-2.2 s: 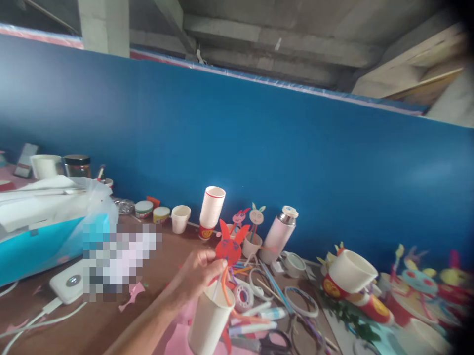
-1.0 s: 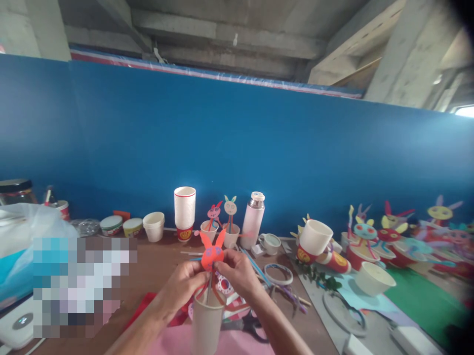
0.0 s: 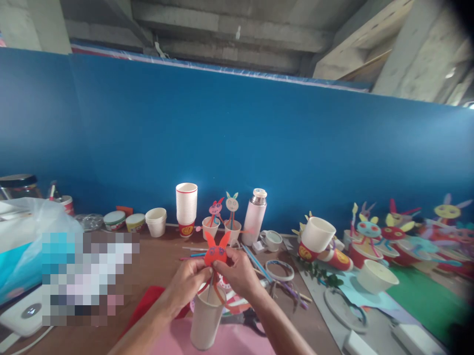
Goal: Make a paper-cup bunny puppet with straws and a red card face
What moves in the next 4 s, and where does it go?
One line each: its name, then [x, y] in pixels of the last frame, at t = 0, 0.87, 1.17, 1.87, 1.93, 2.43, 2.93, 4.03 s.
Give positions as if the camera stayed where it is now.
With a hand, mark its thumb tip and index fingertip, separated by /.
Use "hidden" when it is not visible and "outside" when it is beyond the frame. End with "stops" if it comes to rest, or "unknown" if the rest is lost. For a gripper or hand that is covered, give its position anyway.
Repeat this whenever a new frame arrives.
white paper cup with straws: [207, 317] [203, 313] [197, 297] [181, 272] [182, 273] [188, 279] [191, 275] [217, 249]
red card bunny face: [216, 254] [213, 251] [202, 240] [176, 224] [179, 226] [187, 229] [189, 227] [217, 209]
left hand: [218, 267]/[222, 273] [215, 265]/[218, 269] [206, 253]/[206, 261] [182, 235]/[185, 242] [184, 236]/[188, 244] [190, 242]/[195, 245] [189, 243]/[194, 242] [211, 270]/[210, 278]
right hand: [217, 262]/[214, 265] [215, 256]/[210, 253] [237, 236]/[229, 240] [195, 291]/[196, 263] [189, 297]/[192, 264] [184, 298]/[187, 272] [187, 293]/[189, 268] [213, 260]/[218, 248]

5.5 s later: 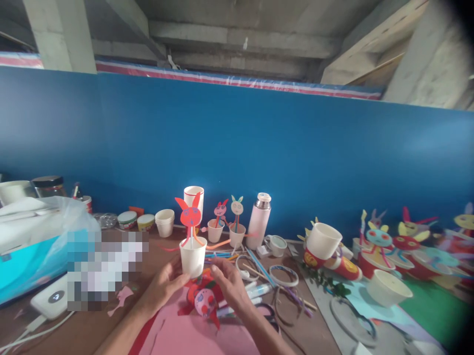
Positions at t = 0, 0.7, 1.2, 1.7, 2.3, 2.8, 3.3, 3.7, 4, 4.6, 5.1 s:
white paper cup with straws: [193, 256] [177, 257] [179, 258] [174, 259] [174, 259] [176, 257] [194, 288] [212, 322] [210, 326] [208, 328] [209, 331]
red card bunny face: [190, 215] [178, 225] [188, 231] [223, 259] [223, 257] [219, 255] [246, 243] [230, 253] [227, 257] [222, 263] [220, 263]
left hand: [192, 272]/[197, 250] [178, 269]/[174, 252] [176, 270]/[173, 256] unknown
right hand: [214, 268]/[210, 262] [229, 292]/[224, 290] [227, 293]/[222, 293] [226, 292]/[222, 291] [228, 259]/[226, 255] [227, 261]/[225, 261] [249, 244]/[245, 248] [234, 252]/[232, 258] [231, 256]/[230, 263] [228, 262]/[226, 268] [227, 263]/[224, 269]

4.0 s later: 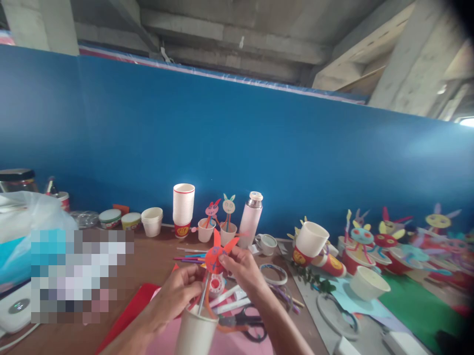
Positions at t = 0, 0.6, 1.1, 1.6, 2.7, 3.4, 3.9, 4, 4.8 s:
white paper cup with straws: [196, 331] [195, 334] [195, 337] [191, 331] [191, 336] [189, 328] [188, 319] [184, 313] [167, 290]
red card bunny face: [216, 257] [212, 263] [209, 264] [209, 263] [209, 263] [209, 258] [209, 255] [204, 250] [180, 230]
left hand: [211, 286]/[211, 285] [212, 282]/[216, 282] [213, 280]/[213, 286] [210, 278]/[208, 284] [211, 278]/[208, 287] [208, 271]/[207, 279] [211, 266]/[207, 274] [206, 262]/[205, 267] [182, 244]/[183, 250]
right hand: [220, 256]/[220, 263] [218, 262]/[215, 269] [216, 264]/[213, 270] [210, 270]/[205, 269] [209, 271]/[206, 270] [209, 267]/[206, 268] [218, 257]/[218, 264] [230, 248]/[227, 255] [239, 261]/[235, 263]

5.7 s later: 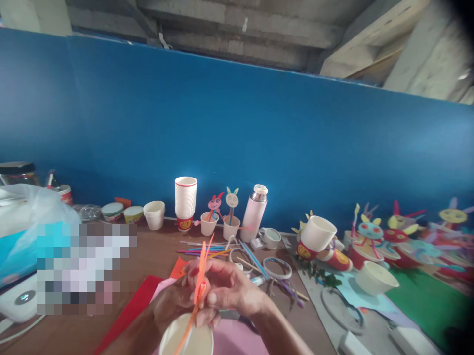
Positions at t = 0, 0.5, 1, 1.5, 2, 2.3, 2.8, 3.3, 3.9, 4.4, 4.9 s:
white paper cup with straws: [186, 337] [185, 336] [197, 325] [195, 324] [197, 324] [195, 327] [190, 327] [163, 263] [162, 252] [165, 265] [169, 272]
red card bunny face: [201, 281] [203, 275] [208, 253] [207, 254] [208, 253] [206, 255] [205, 256] [145, 209] [140, 211] [147, 217] [158, 217]
pink card bunny face with red ears: [197, 295] [197, 295] [197, 295] [197, 295] [197, 295] [197, 295] [197, 295] [197, 295] [197, 295] [197, 302] [226, 255]
left hand: [201, 295]/[201, 305] [194, 289]/[196, 305] [200, 263]/[207, 257] [206, 271]/[212, 280] [206, 270]/[215, 274] [211, 274]/[217, 271] [210, 276]/[216, 277] [154, 225]/[156, 225] [149, 226]/[150, 223] [155, 231]/[157, 230] [164, 231]/[167, 232]
right hand: [210, 303]/[195, 276] [205, 288]/[192, 276] [208, 266]/[202, 261] [206, 265]/[201, 258] [207, 265]/[204, 255] [205, 266]/[200, 258] [203, 269]/[198, 263] [234, 246]/[230, 247] [223, 262]/[218, 265] [203, 288]/[200, 291] [230, 247]/[227, 247]

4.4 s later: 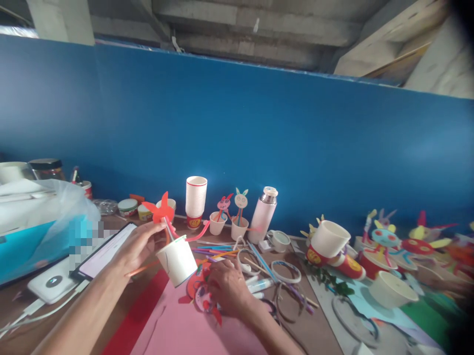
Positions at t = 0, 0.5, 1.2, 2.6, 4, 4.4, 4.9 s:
white paper cup with straws: [178, 260] [182, 267] [183, 274] [190, 299] hidden [199, 282] [204, 285]
red card bunny face: [162, 213] [173, 214] [181, 217] [196, 228] hidden [200, 231] [209, 237]
pink card bunny face with red ears: [207, 298] [237, 254] [208, 311] stops
small clear tape roll with white spoked core: [228, 278] [228, 278] [228, 278] [231, 246] [222, 264] [220, 270] [220, 270]
left hand: [169, 227]/[171, 226] [177, 227]/[180, 229] [183, 230]/[185, 233] [195, 243]/[202, 243] unknown
right hand: [212, 285]/[210, 287] [239, 247]/[237, 246] [242, 250]/[235, 249] [232, 246]/[227, 242] [220, 267]/[216, 253] [242, 241]/[236, 239] [216, 265]/[207, 246]

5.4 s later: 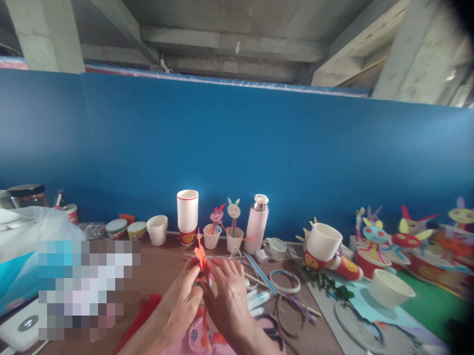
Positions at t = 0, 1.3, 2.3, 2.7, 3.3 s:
white paper cup with straws: [201, 304] [212, 323] [178, 289] [174, 291] [182, 296]
red card bunny face: [201, 255] [206, 257] [214, 280] [207, 295] [210, 296]
left hand: [198, 287]/[207, 269] [213, 276]/[216, 270] [179, 245]/[182, 240] [179, 245]/[181, 239] [186, 253]/[189, 250]
right hand: [203, 280]/[203, 264] [212, 267]/[209, 268] [227, 279]/[227, 286] [223, 295]/[218, 298] [263, 293]/[255, 295]

